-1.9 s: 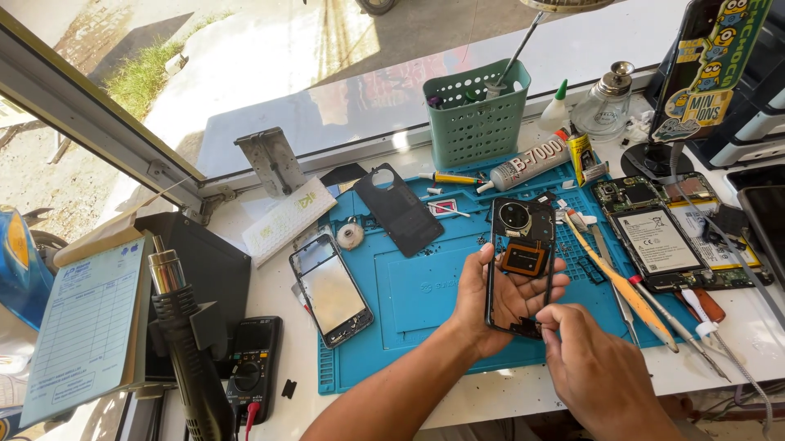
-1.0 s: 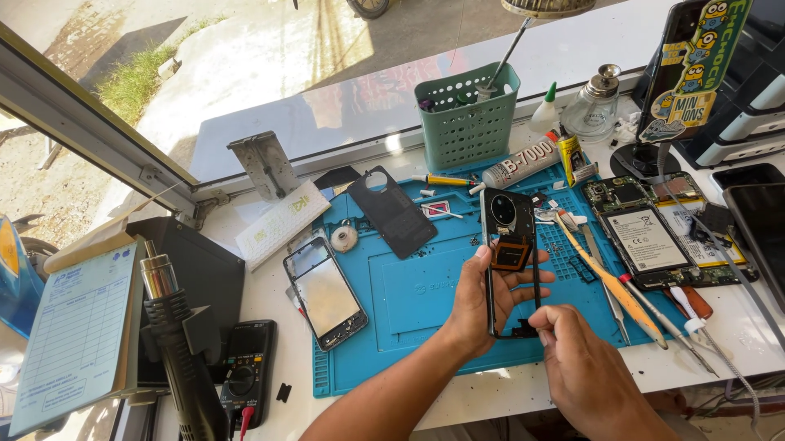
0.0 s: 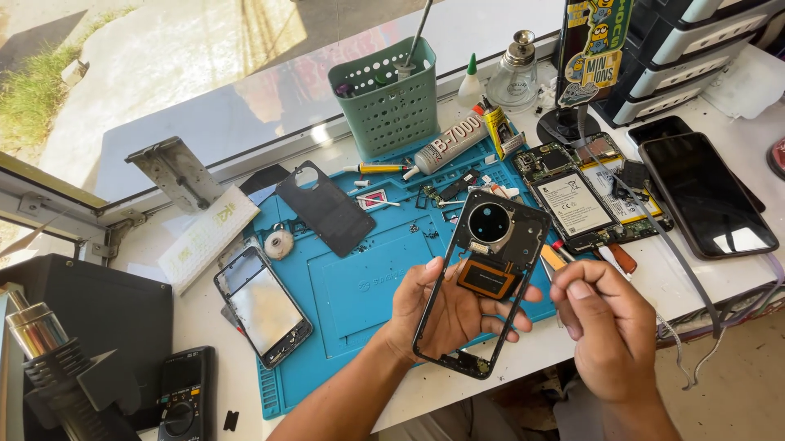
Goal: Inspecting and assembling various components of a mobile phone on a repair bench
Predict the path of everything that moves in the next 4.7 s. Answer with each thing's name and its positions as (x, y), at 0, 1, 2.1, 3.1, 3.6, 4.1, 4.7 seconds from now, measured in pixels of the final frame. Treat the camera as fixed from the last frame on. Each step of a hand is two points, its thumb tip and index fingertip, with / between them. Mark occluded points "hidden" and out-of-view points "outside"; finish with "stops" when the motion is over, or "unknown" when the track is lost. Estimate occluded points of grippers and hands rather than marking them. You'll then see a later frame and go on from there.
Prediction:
black phone housing frame with blue edge and round camera ring: (482, 284) (509, 308) (521, 326) (508, 334) (499, 332) stops
left hand: (441, 261)/(521, 259) (477, 298)/(546, 292) (498, 327)/(553, 308) (492, 342)/(550, 304) (488, 340)/(535, 325) (489, 333)/(541, 300) (477, 321)/(542, 304)
right hand: (576, 286)/(555, 289) (593, 274)/(587, 252) (593, 268)/(577, 243) (561, 278)/(560, 263) (556, 279)/(557, 270) (564, 275)/(567, 277) (559, 273)/(550, 265)

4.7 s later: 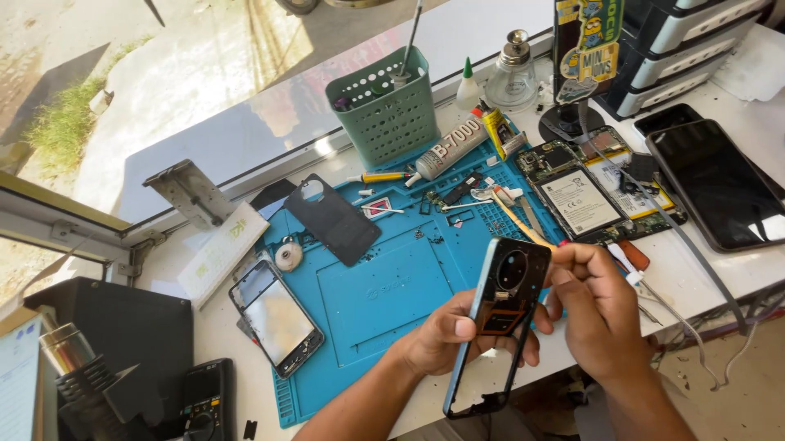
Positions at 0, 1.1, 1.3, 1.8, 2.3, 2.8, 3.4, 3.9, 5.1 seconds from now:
black phone housing frame with blue edge and round camera ring: (499, 327) (519, 342) (523, 343) (516, 338) (498, 322) (498, 319) (488, 313) (483, 314) (494, 317)
left hand: (474, 323)/(543, 303) (504, 357)/(555, 308) (508, 359)/(557, 306) (494, 350)/(552, 292) (485, 319)/(534, 271) (488, 312)/(531, 272) (475, 300)/(525, 286) (465, 301)/(522, 278) (456, 308)/(528, 303)
right hand: (560, 271)/(551, 264) (564, 279)/(557, 279) (563, 281)/(564, 286) (573, 274)/(567, 279) (588, 282)/(577, 286) (584, 284)/(577, 285) (568, 292)/(563, 303) (574, 333)/(558, 333) (572, 272)/(567, 239)

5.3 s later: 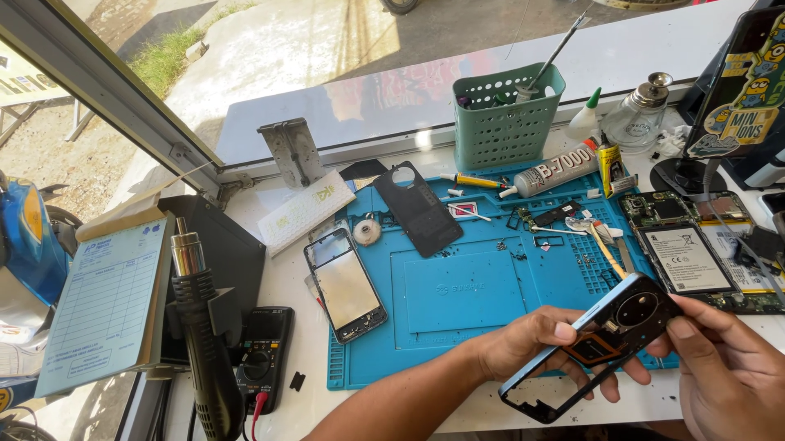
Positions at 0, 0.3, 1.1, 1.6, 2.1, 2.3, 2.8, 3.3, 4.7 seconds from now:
black phone housing frame with blue edge and round camera ring: (590, 348) (591, 347) (590, 344) (591, 331) (602, 339) (600, 343) (581, 342) (583, 342) (588, 362)
left hand: (574, 328)/(644, 346) (575, 328)/(641, 345) (570, 318)/(628, 344) (568, 306)/(629, 331) (588, 321)/(635, 331) (586, 321)/(634, 333) (560, 308)/(646, 341) (559, 306)/(646, 344) (580, 316)/(653, 366)
right hand: (681, 323)/(679, 294) (678, 325)/(678, 295) (660, 315)/(653, 327) (666, 323)/(661, 314) (662, 320)/(648, 321) (657, 327)/(647, 316) (674, 338)/(660, 360) (685, 338)/(668, 370) (700, 335)/(680, 322)

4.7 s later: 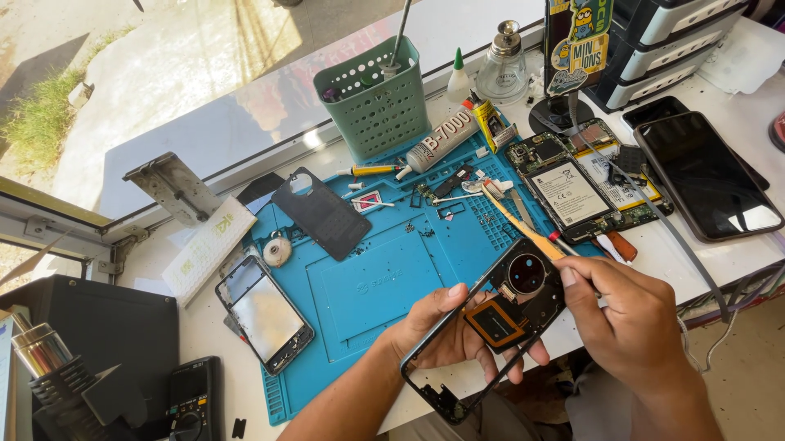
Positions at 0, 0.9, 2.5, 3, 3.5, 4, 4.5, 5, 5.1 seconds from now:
black phone housing frame with blue edge and round camera ring: (487, 328) (487, 323) (503, 306) (486, 309) (507, 303) (501, 311) (488, 313) stops
left hand: (466, 288)/(544, 313) (469, 286)/(539, 314) (466, 268)/(524, 296) (466, 265)/(518, 297) (469, 270)/(520, 300) (473, 276)/(528, 298) (463, 277)/(526, 294) (468, 285)/(527, 308) (471, 284)/(527, 306)
right hand: (573, 273)/(559, 264) (568, 269)/(559, 260) (572, 255)/(566, 251) unknown

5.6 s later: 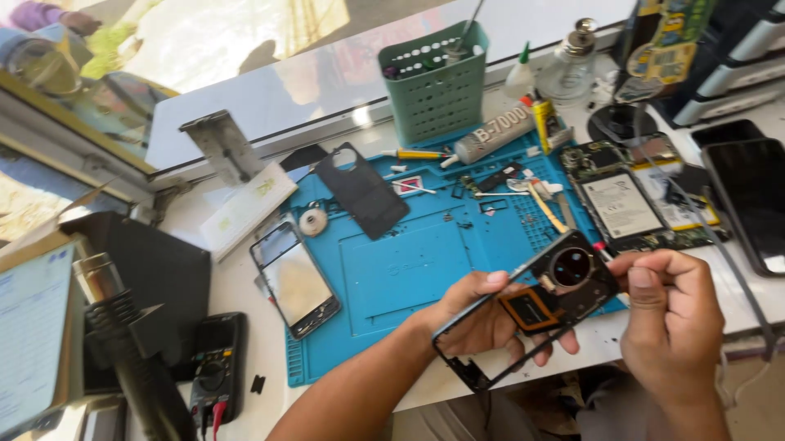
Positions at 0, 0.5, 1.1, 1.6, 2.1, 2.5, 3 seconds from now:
right hand: (642, 268)/(643, 267) (661, 272)/(638, 261) (612, 285)/(607, 276) (645, 273)/(627, 275) (615, 278)/(613, 279) (624, 274)/(614, 281) (619, 281)/(616, 270)

